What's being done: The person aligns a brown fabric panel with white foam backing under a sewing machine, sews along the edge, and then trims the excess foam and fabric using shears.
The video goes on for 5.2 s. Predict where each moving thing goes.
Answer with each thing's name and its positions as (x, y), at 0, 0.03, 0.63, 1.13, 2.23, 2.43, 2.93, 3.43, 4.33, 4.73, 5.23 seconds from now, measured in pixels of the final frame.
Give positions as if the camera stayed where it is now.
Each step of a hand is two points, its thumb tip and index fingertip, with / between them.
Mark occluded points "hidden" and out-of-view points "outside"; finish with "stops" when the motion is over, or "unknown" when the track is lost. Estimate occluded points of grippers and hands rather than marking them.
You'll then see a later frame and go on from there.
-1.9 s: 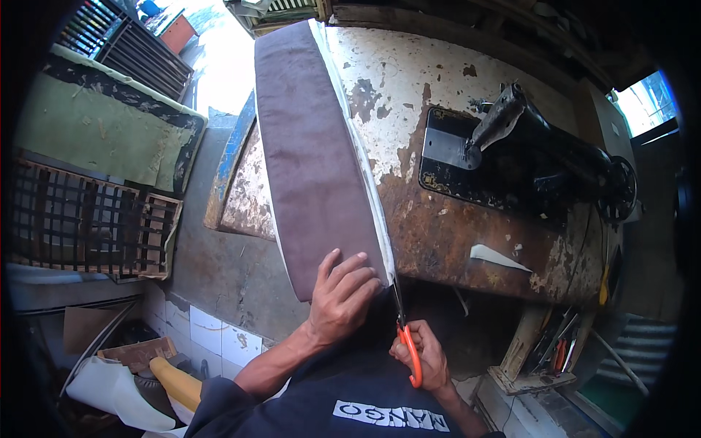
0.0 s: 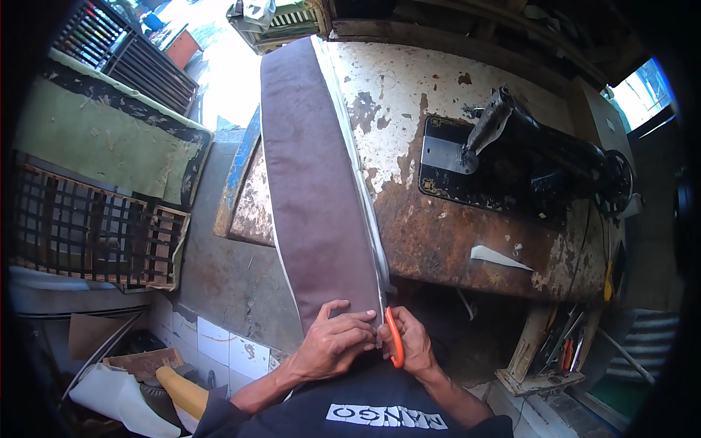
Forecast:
brown foam-backed fabric panel: (313, 192) (313, 191) (311, 196) (310, 201) (316, 207) (318, 208) (314, 213) (309, 215) (307, 225) (317, 219) (317, 219)
orange-handled shears: (390, 318) (390, 317) (381, 303) (376, 299) (381, 293) (382, 299) (380, 305) (372, 299) (370, 287) (393, 312) (393, 308)
long white foam strip: hidden hidden hidden hidden (373, 222) (379, 229) (376, 245) (374, 256) (367, 241) (380, 253) (383, 261)
left hand: (368, 348)/(371, 341) (368, 349)/(371, 342) (361, 371)/(364, 365) (357, 388)/(355, 383) (332, 287)/(327, 273) (345, 316)/(336, 292) (344, 342)/(333, 309) (341, 361)/(326, 336) (310, 166)/(295, 144) (352, 210)/(338, 173) (352, 216)/(339, 179)
right hand: (377, 325)/(380, 320) (377, 324)/(380, 319) (364, 317)/(374, 310) (359, 311)/(370, 304) (363, 303)/(374, 300) (365, 313)/(375, 308) (365, 316)/(376, 317) (354, 310)/(369, 305) (358, 297)/(366, 296) (383, 330)/(392, 328) (382, 327)/(392, 317)

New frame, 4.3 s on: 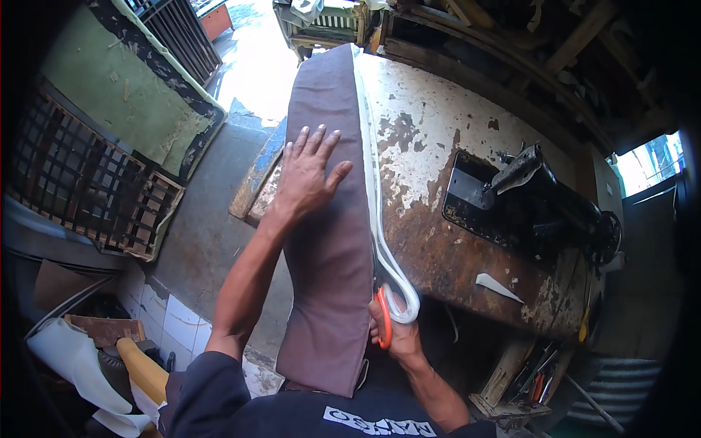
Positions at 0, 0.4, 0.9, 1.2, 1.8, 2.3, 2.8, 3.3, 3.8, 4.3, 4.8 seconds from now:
brown foam-backed fabric panel: (331, 224) (339, 221) (340, 221) (342, 214) (348, 217) (353, 219) (357, 219) (356, 214) (363, 253) (358, 233) (362, 223)
orange-handled shears: (380, 296) (395, 323) (395, 319) (396, 330) (395, 323) (398, 321) (396, 321) (396, 322) (398, 318) stops
long white foam strip: (386, 252) (393, 265) (395, 274) (400, 286) (405, 290) (410, 294) (411, 292) (412, 300) (413, 299) (411, 302) (418, 304)
left hand: (349, 169)/(336, 144) (376, 220)/(369, 183) (374, 225)/(369, 188) (378, 269)/(376, 216) unknown
right hand: (370, 303)/(372, 305) (384, 339)/(390, 339) (384, 336)/(391, 328) (385, 348)/(394, 341) (381, 340)/(392, 335) (381, 337)/(393, 324) (381, 331)/(391, 329) (379, 332)/(393, 330) (386, 325)/(396, 326) (384, 322)/(386, 322) (382, 319)/(384, 324)

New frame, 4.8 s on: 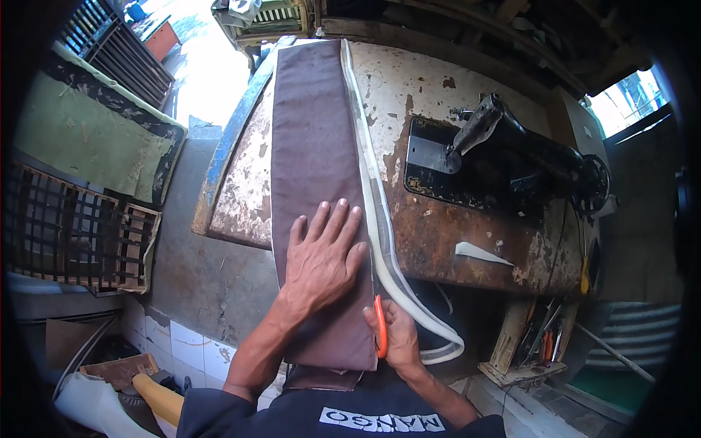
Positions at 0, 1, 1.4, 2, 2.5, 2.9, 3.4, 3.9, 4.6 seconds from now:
brown foam-backed fabric panel: (321, 214) (325, 226) (326, 232) (331, 241) (335, 248) (338, 254) (336, 252) (337, 251) (349, 257)
long white foam strip: (396, 287) (395, 274) (394, 269) (397, 274) (399, 278) (401, 281) (404, 284) (407, 289) (411, 296)
right hand: (363, 308)/(368, 312) (364, 307)/(371, 310) (369, 297)/(373, 303) (370, 302)/(374, 306) (372, 309)/(379, 311) (367, 305)/(375, 306) (371, 304)/(374, 307) stops

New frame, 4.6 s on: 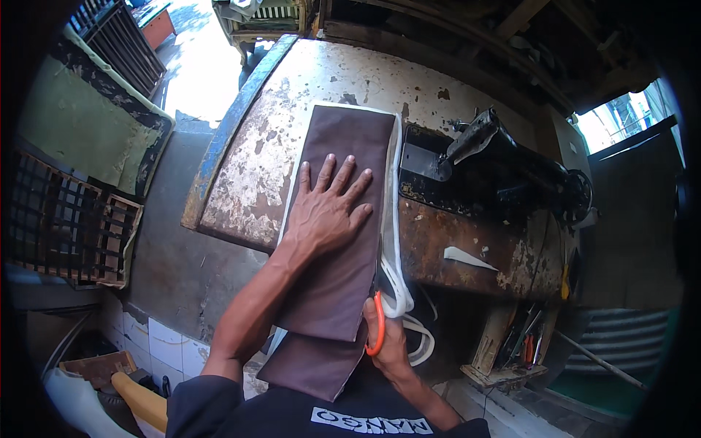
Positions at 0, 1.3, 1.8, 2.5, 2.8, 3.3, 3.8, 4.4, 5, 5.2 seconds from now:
brown foam-backed fabric panel: (340, 257) (336, 264) (337, 253) (339, 232) (349, 242) (355, 266) (359, 282) (367, 300) (356, 304) (358, 305)
orange-handled shears: (378, 298) (381, 294) (382, 289) (384, 284) (372, 284) (381, 274) (384, 267) (388, 265) (390, 276) (385, 269)
long white foam strip: (400, 298) (413, 302) (429, 297) (465, 285) (493, 265) (493, 276) (496, 256) (500, 247) (495, 241) (494, 238)
left hand: (367, 208)/(366, 171) (368, 254)/(367, 213) unknown
right hand: (366, 302)/(366, 314) (367, 302)/(365, 306) (376, 291)/(367, 303) (363, 301)/(372, 286) (349, 302)/(369, 278) (355, 296)/(382, 262) (358, 284)/(393, 253) (361, 286)/(395, 250) (368, 291)/(392, 262) (360, 291)/(391, 258)

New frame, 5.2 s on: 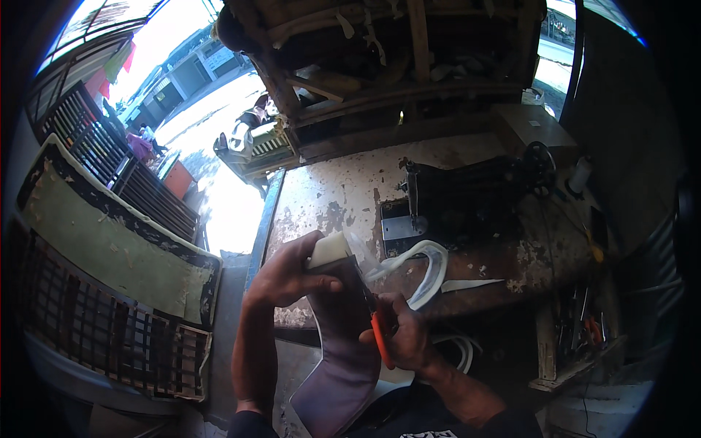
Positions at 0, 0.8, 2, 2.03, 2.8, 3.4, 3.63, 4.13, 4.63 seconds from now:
brown foam-backed fabric panel: (345, 339) (342, 349) (357, 299) (358, 305) (341, 221) (358, 253) (357, 267) (357, 271) (362, 259)
orange-handled shears: (373, 315) (432, 291) (525, 275) (499, 256) (595, 133) (478, 276) (461, 300) (463, 308) (457, 340)
long white foam strip: (430, 257) (414, 302) (414, 349) stops
left hand: (346, 293)/(329, 257) (312, 296)/(298, 266) (358, 209)/(328, 193) (392, 233)/(349, 201) (216, 290)/(225, 299) (280, 183)/(281, 159) outside/(411, 437) (437, 392)/(461, 398) (439, 278)/(442, 250)
right hand: (357, 335)/(377, 307) (422, 308)/(424, 300) (465, 320)/(502, 258) (431, 306)/(469, 229) (552, 149)/(553, 113) (458, 278)/(472, 272) (444, 305)/(457, 301) (444, 314)/(458, 310) (442, 361)/(455, 350)

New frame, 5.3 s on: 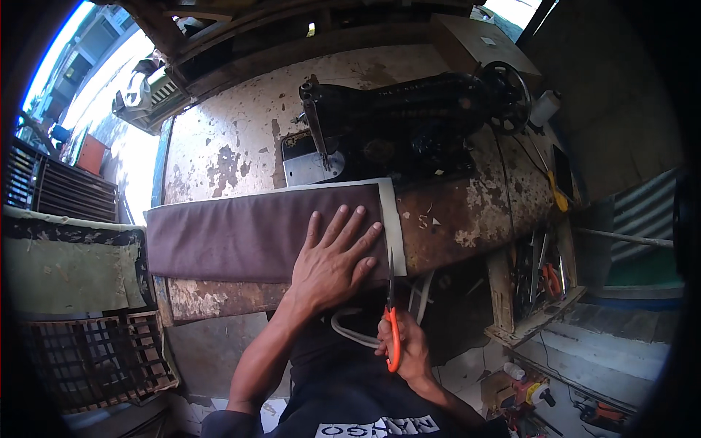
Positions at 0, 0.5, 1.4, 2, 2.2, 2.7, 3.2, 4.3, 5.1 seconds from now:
brown foam-backed fabric panel: (268, 238) (268, 247) (263, 256) (260, 270) (253, 275) (289, 273) (255, 216) (222, 228) (221, 240)
orange-handled shears: (391, 312) (391, 313) (397, 311) (398, 303) (420, 301) (500, 274) (546, 290) (376, 326) (352, 333)
short white foam offcut: (393, 230) (397, 244) (407, 256) (414, 266) (411, 272) (402, 285) (393, 299) stops
left hand: (372, 260)/(377, 224) (370, 279)/(378, 242) (375, 259)/(375, 220) (373, 296)/(377, 253) (372, 303)/(377, 263) (145, 258)/(144, 266) (103, 153)/(98, 142) (315, 307)/(305, 269) (307, 319)/(303, 297)
right hand: (379, 326)/(384, 322) (380, 323)/(378, 328) (387, 314)/(381, 323) (387, 308)/(380, 307) (389, 313)/(406, 302) (472, 289)/(496, 265) (514, 286)/(542, 277) (366, 350)/(373, 326) (342, 350)/(353, 342)

